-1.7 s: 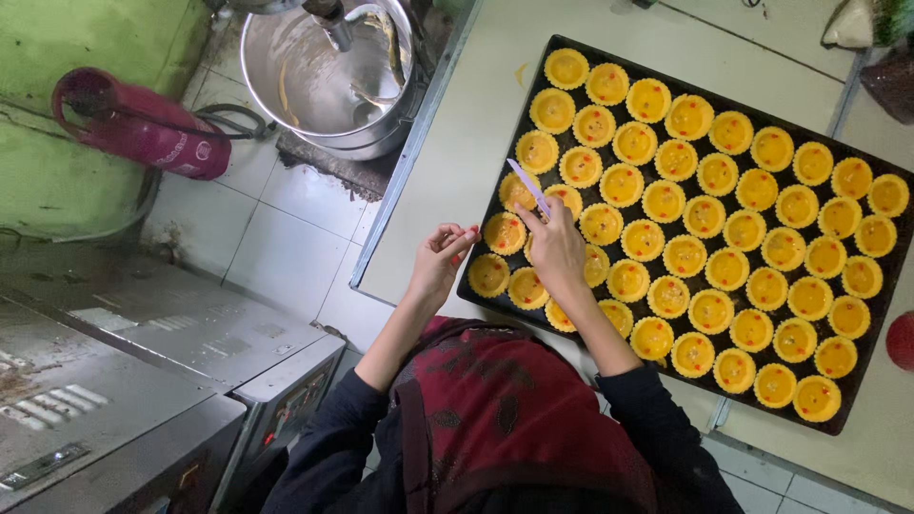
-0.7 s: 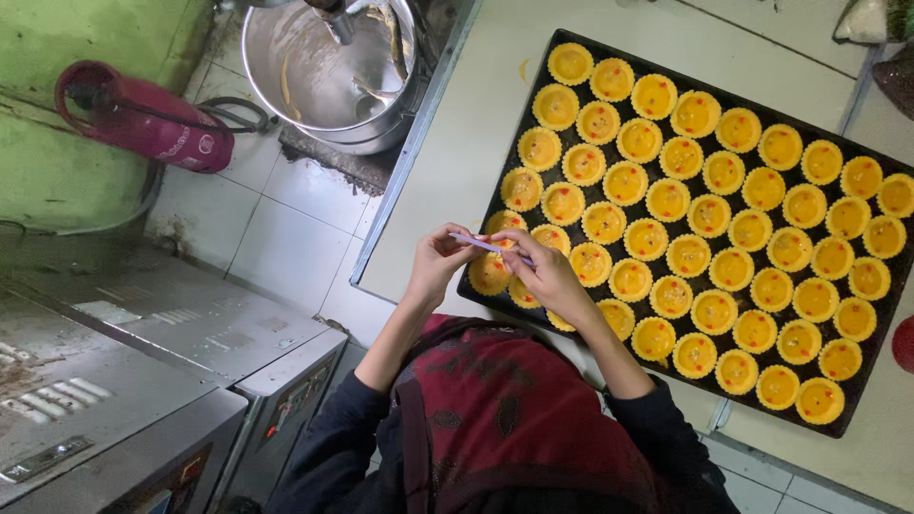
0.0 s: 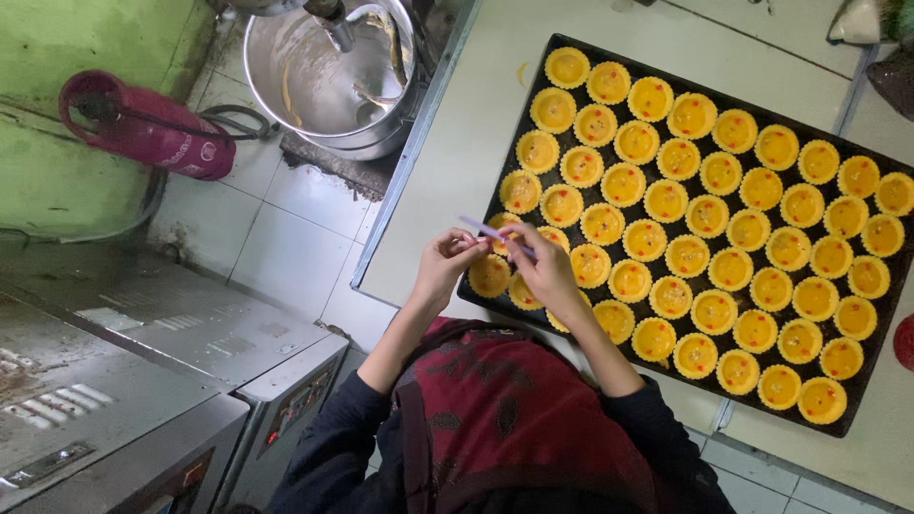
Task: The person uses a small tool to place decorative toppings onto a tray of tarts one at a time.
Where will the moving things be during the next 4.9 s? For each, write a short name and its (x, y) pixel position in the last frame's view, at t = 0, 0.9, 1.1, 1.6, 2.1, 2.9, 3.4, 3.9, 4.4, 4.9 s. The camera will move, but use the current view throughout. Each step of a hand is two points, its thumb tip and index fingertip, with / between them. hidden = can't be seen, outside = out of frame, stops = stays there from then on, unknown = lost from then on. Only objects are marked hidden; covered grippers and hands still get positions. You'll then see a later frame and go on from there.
small lilac plastic knife: (496, 236) (546, 164) (539, 170) (535, 172) (556, 182) (480, 233) stops
left hand: (491, 247)/(477, 241) (484, 241)/(471, 237) (486, 243)/(473, 238) (488, 245)/(477, 241) (478, 229)/(468, 225) (484, 236)/(476, 227) (489, 236)/(479, 228) (490, 237)/(480, 229) (491, 240)/(481, 232) (495, 243)/(485, 232)
right hand: (509, 245)/(500, 234) (540, 200)/(532, 182) (540, 206)/(531, 182) (555, 215)/(529, 186) (547, 205)/(539, 169) (497, 248)/(489, 228) (497, 248)/(490, 231) stops

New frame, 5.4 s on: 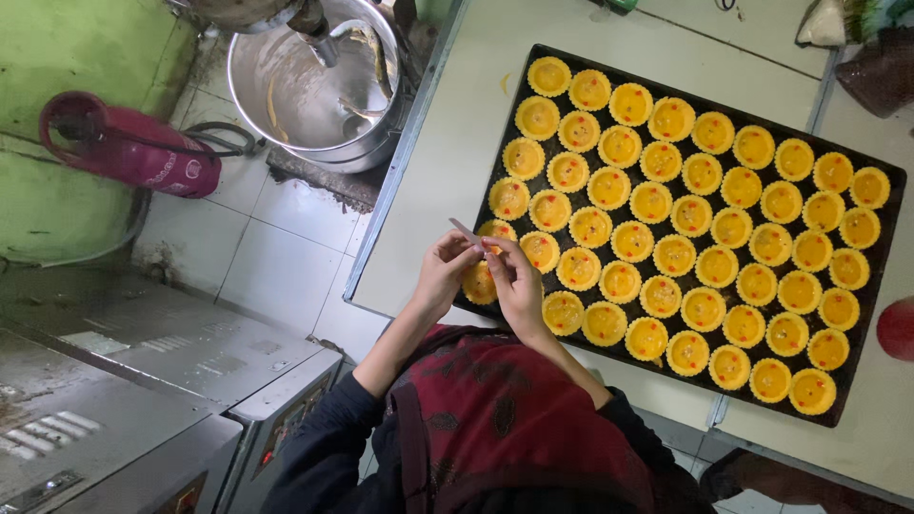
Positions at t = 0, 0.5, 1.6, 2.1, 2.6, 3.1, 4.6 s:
small lilac plastic knife: (474, 238) (488, 230) (528, 152) (519, 200) (514, 204) (555, 115) (564, 87)
red candied cherry topping: (478, 251) (464, 263) (452, 263) (456, 260) (462, 266) (456, 258) (452, 258)
left hand: (484, 247)/(475, 239) (480, 247)/(472, 240) (466, 238)/(460, 235) (466, 238)/(461, 231) (475, 239)/(476, 231) (460, 233)/(465, 225) (454, 233)/(462, 226)
right hand: (488, 253)/(480, 239) (505, 250)/(499, 237) (543, 197)/(518, 180) (502, 241)/(485, 222) (490, 239)/(493, 233) (523, 159)/(535, 162) (527, 146)/(549, 119)

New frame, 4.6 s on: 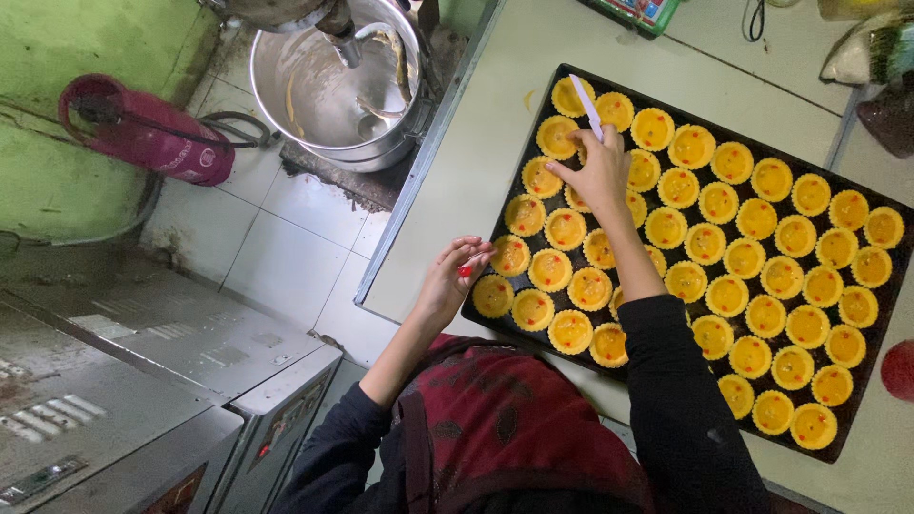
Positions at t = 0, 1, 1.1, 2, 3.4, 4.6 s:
small lilac plastic knife: (588, 110) (590, 115) (593, 115) (529, 206) (562, 202) (511, 257)
red candied cherry topping: (466, 271) (466, 272) (467, 272) (508, 257) (520, 249) (508, 244)
left hand: (469, 246)/(478, 240) (470, 248)/(478, 241) (469, 248)/(479, 240) (470, 221)/(501, 187) (526, 258)/(525, 242) (505, 248)/(503, 239)
right hand: (548, 166)/(572, 140) (556, 168)/(572, 152) (564, 165)/(575, 153) (503, 264)/(508, 246) (519, 256)/(528, 254) (526, 275)/(520, 243)

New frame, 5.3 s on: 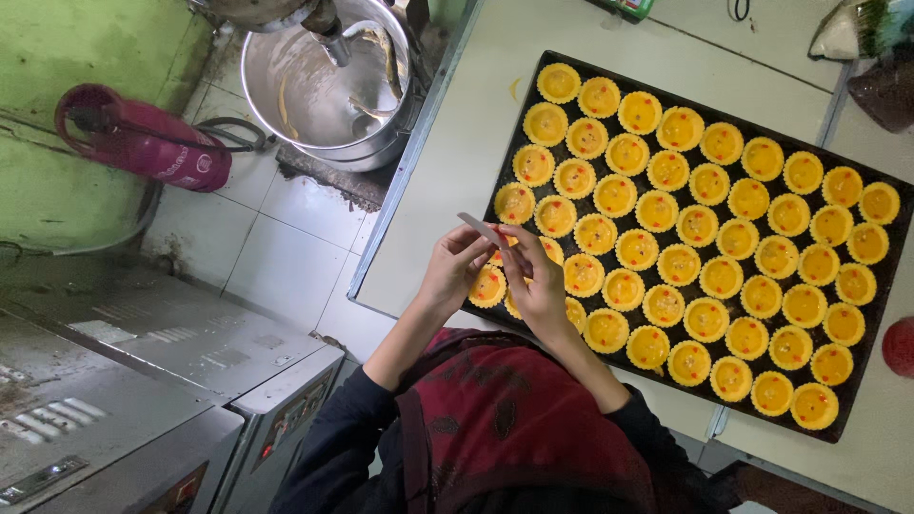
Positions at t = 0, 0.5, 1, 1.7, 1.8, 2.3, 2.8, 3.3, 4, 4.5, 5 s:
small lilac plastic knife: (487, 233) (489, 244) (488, 245) (486, 243) (486, 240) (488, 237) (497, 218) (498, 214) (532, 231) (518, 238) (503, 236)
right hand: (504, 251)/(498, 223) (507, 260)/(500, 239) (507, 261)/(503, 243) (506, 253)/(508, 233) (505, 251)/(507, 231) (506, 253)/(507, 239) (518, 242)/(520, 224) (521, 242)/(505, 228) (516, 244)/(515, 243) (530, 249)/(514, 229) (518, 257)/(511, 235)

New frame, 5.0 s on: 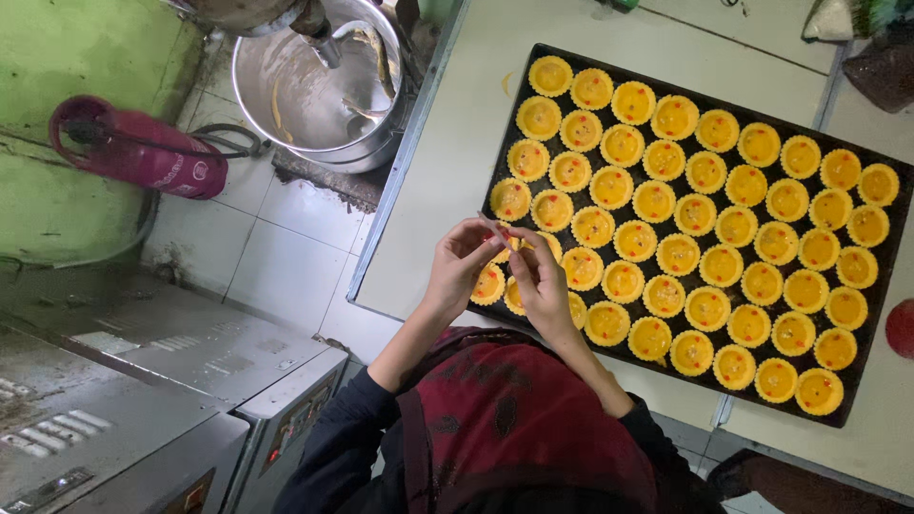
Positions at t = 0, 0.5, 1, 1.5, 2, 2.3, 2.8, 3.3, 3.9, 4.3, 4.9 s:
small lilac plastic knife: (498, 233) (497, 233) (493, 225) (520, 160) (552, 102) (544, 113) (560, 183) (492, 229) (484, 223) (483, 214) (576, 69)
red candied cherry topping: (501, 234) (499, 240) (500, 233) (485, 214) (486, 213) (489, 215) (496, 219) (493, 227) (489, 225) (492, 223) (490, 213)
left hand: (502, 238)/(499, 224) (504, 242)/(503, 226) (501, 236)/(500, 220) (486, 218)/(481, 210) (484, 216)/(481, 208) (489, 219)/(486, 212) (494, 221)/(491, 212) (493, 230)/(486, 220) (488, 226)/(482, 217) (495, 225)/(488, 217) (489, 216)/(485, 208)
right hand: (514, 253)/(507, 231) (513, 252)/(509, 234) (512, 244)/(510, 228) (538, 190)/(530, 175) (548, 135)/(550, 120) (559, 155)/(535, 134) (549, 193)/(549, 170) (515, 247)/(510, 221) (506, 243)/(498, 221) (504, 232)/(497, 212) (557, 106)/(552, 104)

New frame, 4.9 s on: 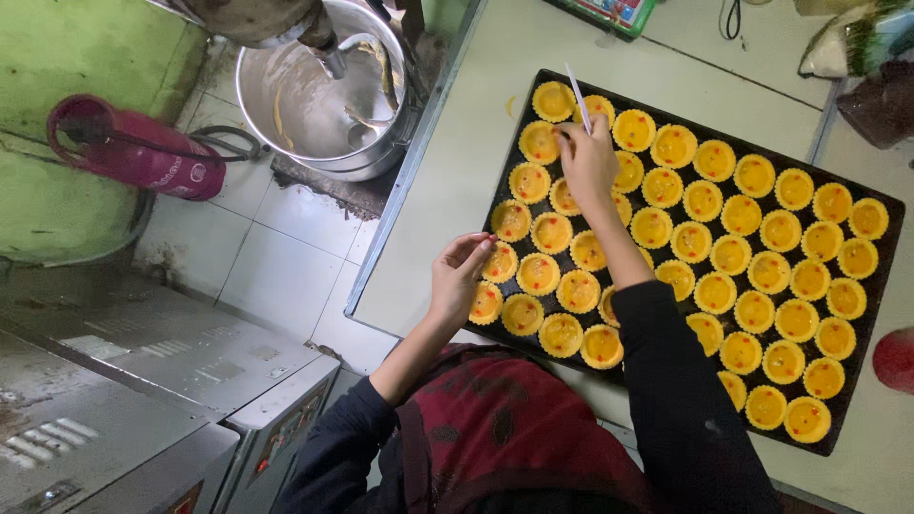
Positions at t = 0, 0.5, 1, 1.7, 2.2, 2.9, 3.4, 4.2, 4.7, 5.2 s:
small lilac plastic knife: (580, 100) (583, 80) (580, 98) (522, 205) (531, 202) (518, 220) (516, 224) (494, 254) stops
red candied cherry topping: (491, 238) (494, 242) (492, 244) (493, 258) (502, 253) (502, 257) (507, 262) (492, 257) (475, 263) (480, 263)
left hand: (490, 241)/(487, 233) (496, 242)/(492, 234) (488, 239)/(493, 232) (481, 248)/(502, 237) (497, 260)/(496, 238) (502, 259)/(497, 240) (502, 255)/(508, 242) (505, 259)/(498, 249) (501, 259)/(491, 237) (503, 263)/(498, 240)
right hand: (560, 135)/(556, 132) (547, 130)/(564, 129) (557, 145)/(560, 143) (504, 242)/(506, 235) (517, 243)/(512, 242) (507, 261)/(504, 251) (516, 260)/(505, 251) (517, 276)/(507, 257) stops

